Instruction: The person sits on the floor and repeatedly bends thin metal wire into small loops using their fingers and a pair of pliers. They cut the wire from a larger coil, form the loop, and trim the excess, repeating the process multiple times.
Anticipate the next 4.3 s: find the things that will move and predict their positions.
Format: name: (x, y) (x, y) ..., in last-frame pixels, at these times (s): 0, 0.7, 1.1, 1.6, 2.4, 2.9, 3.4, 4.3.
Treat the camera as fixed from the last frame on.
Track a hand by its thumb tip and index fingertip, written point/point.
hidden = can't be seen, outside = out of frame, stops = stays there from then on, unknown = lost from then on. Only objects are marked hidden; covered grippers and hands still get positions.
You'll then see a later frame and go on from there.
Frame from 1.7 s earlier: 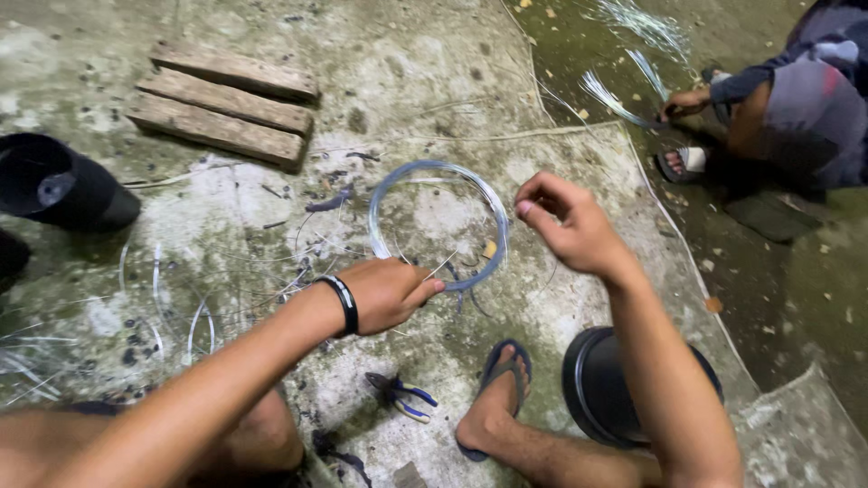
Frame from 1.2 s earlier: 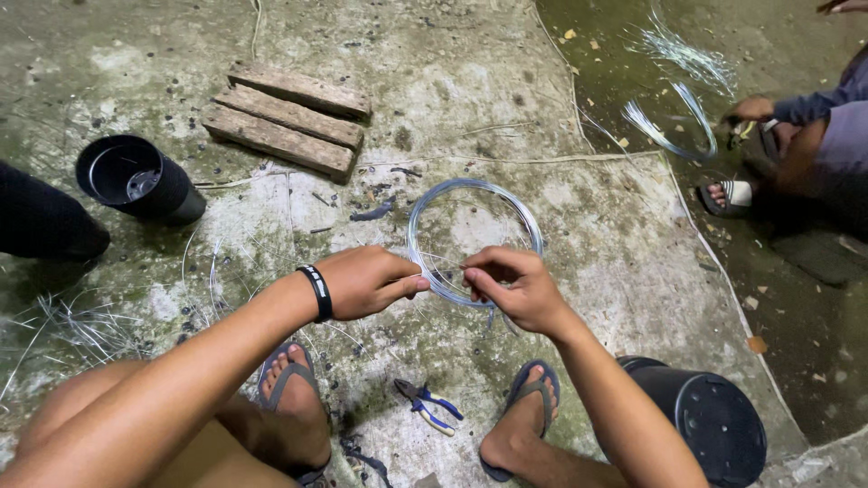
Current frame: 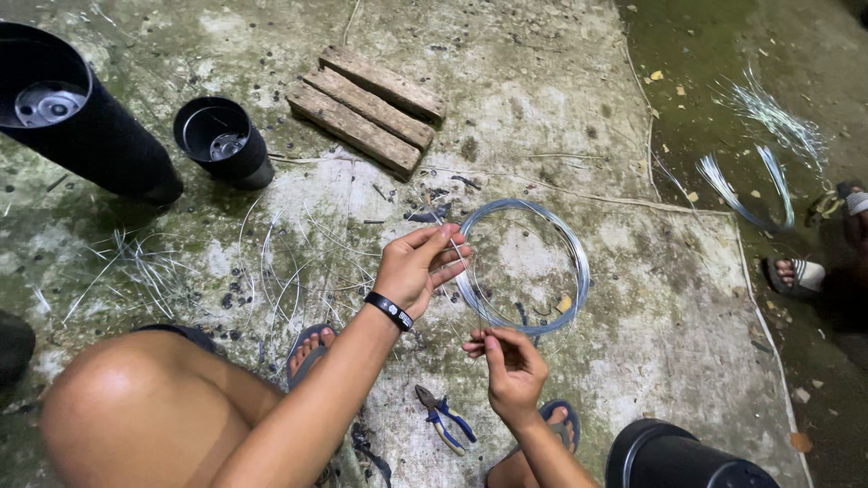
thin metal wire piece: (471, 287) (490, 302) (476, 297) (494, 296) (477, 286) (503, 305) (495, 297) (512, 295)
left hand: (443, 232)/(454, 230) (480, 265)/(489, 268) (457, 241)/(466, 245) (482, 267)/(492, 269) (448, 243)/(459, 244) (500, 288)/(508, 285) (469, 263)/(474, 263) (490, 276)/(491, 271)
right hand: (491, 342)/(488, 331) (507, 327)/(494, 326) (501, 346)/(492, 342) (513, 329)/(498, 323) (507, 334)/(495, 324) (515, 320)/(505, 319) (511, 325)/(502, 321) (525, 320)/(517, 318)

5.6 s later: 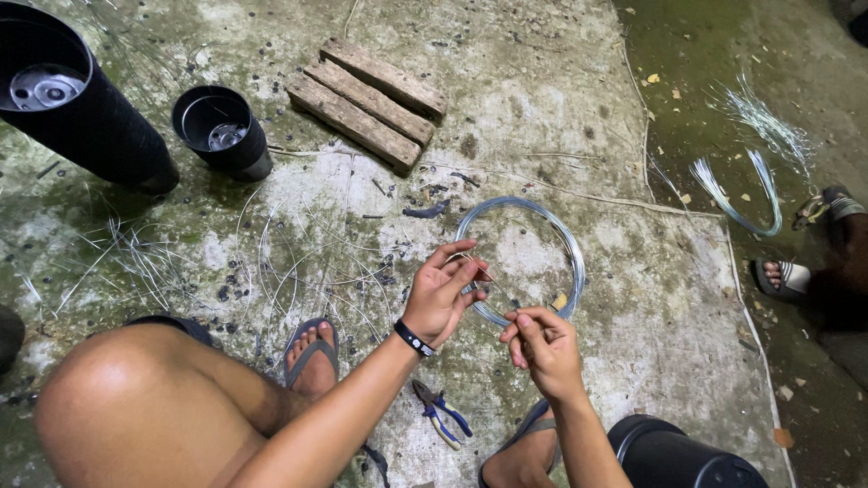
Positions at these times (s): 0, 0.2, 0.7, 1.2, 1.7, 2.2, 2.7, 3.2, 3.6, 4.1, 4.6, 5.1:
left hand: (469, 268)/(470, 251) (467, 268)/(469, 263) (476, 272)/(476, 261) (474, 262)/(477, 257) (492, 283)/(497, 275) (494, 281)/(495, 278) (486, 270)/(488, 263) (477, 258)/(475, 239) (470, 252)/(469, 245) (469, 254)/(465, 240) stops
right hand: (523, 318)/(509, 317) (523, 322)/(508, 323) (524, 316)/(510, 315) (523, 317)/(511, 320) (531, 320)/(520, 327) (533, 326)/(524, 335) (530, 324)/(521, 334) (527, 316)/(515, 319) (516, 321)/(509, 316) (514, 322)/(503, 317) stops

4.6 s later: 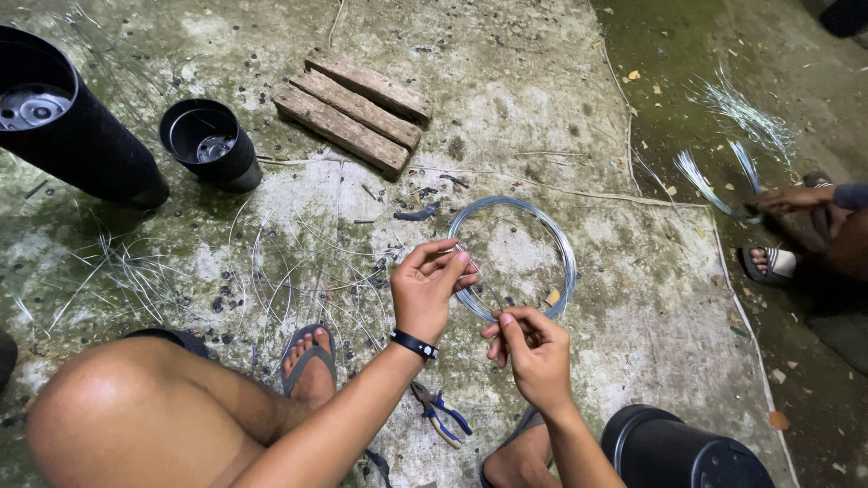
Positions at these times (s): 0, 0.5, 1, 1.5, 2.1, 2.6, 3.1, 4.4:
thin metal wire piece: (481, 289) (475, 291) (482, 294) (484, 295) (478, 294) (485, 295) (494, 301) (484, 296)
left hand: (461, 257)/(457, 242) (456, 254)/(453, 239) (461, 258)/(463, 251) (465, 258)/(464, 250) (455, 253)/(456, 245) (473, 270)/(474, 260) (496, 296)/(493, 287) (492, 295)/(488, 288)
right hand: (504, 318)/(494, 316) (502, 322)/(490, 317) (502, 323)/(490, 322) (497, 331)/(486, 325) (492, 329)/(479, 326) (496, 326)/(483, 324) (505, 319)/(493, 316) (500, 319)/(491, 318)

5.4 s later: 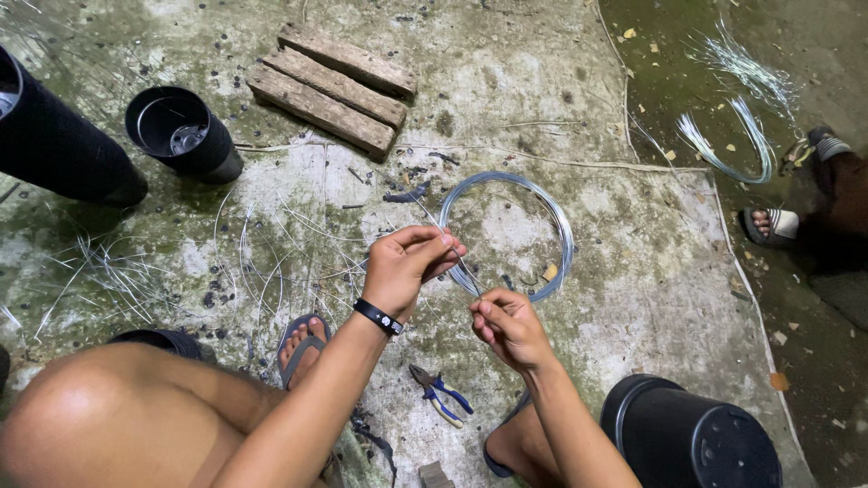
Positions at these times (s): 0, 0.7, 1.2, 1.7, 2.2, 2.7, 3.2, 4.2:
thin metal wire piece: (464, 268) (481, 275) (467, 276) (472, 281) (458, 273) (447, 263) (436, 268) (444, 326)
left hand: (443, 239)/(446, 235) (484, 279)/(481, 269) (454, 252)/(456, 247) (468, 270)/(467, 261) (443, 245)/(445, 242) (423, 233)/(424, 230) (410, 242)/(414, 244) (426, 318)/(419, 321)
right hand: (483, 305)/(476, 308) (492, 292)/(486, 295) (482, 298)/(472, 298) (484, 294)/(477, 295) (475, 301)/(465, 302) (468, 305)/(460, 305) (466, 304)/(459, 307) (479, 345)/(479, 345)

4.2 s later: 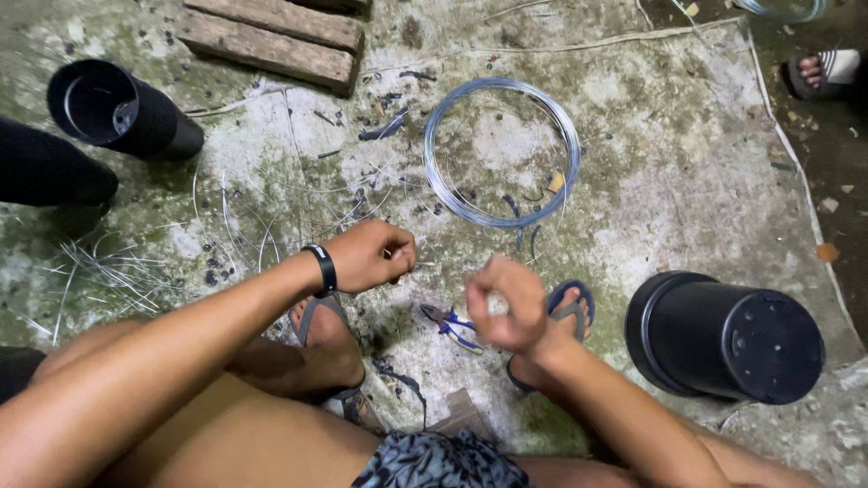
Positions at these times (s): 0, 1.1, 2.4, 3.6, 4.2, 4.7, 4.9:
blue-handled pliers: (448, 324) (446, 331) (442, 291) (450, 282) (460, 256) (425, 272) (422, 276)
thin metal wire piece: (431, 266) (413, 270) (409, 277) (411, 276) hidden hidden hidden
left hand: (409, 261)/(403, 265) (407, 267)/(400, 272) (412, 275)/(407, 277) (413, 274)/(408, 276) (295, 267)/(299, 257) (394, 257)/(387, 232) (423, 246)/(421, 247)
right hand: (469, 283)/(469, 283) (451, 351)/(458, 326) (437, 304)/(431, 298) (444, 292)/(441, 295) (459, 263)/(451, 263) (420, 284)/(419, 290) (416, 290)/(420, 297)

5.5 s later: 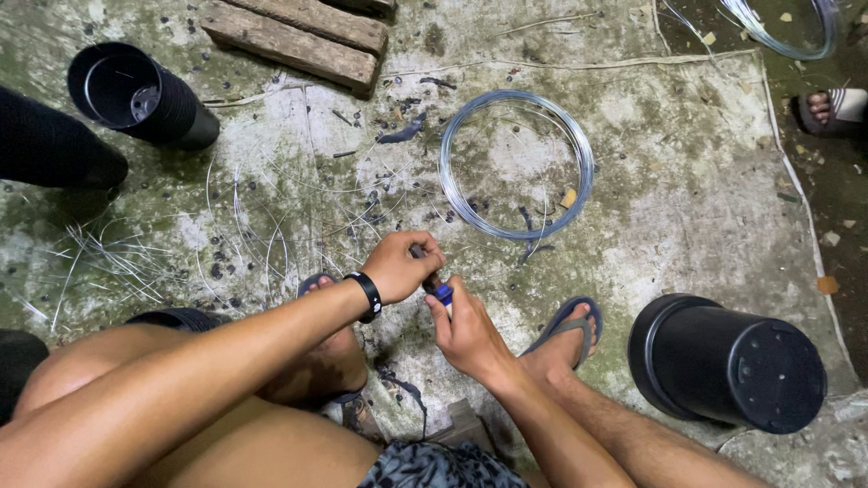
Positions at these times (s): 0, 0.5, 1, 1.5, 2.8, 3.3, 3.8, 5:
blue-handled pliers: (438, 287) (439, 286) (440, 303) (433, 359) (435, 385) stops
thin metal wire piece: hidden hidden hidden hidden (417, 258) (435, 249) (439, 254) (437, 258)
left hand: (439, 260)/(436, 263) (439, 256)/(436, 260) (442, 260)/(439, 261) (435, 253)/(430, 256) (409, 174)/(427, 198) (426, 225)/(425, 197) (437, 237)/(439, 216) (434, 236)/(441, 219)
right hand: (430, 299)/(443, 299) (431, 298)/(447, 294) (435, 315)/(442, 308) (443, 378)/(443, 355) (433, 285)/(417, 268) (443, 276)/(428, 260) (440, 279)/(425, 260) (431, 284)/(419, 263)

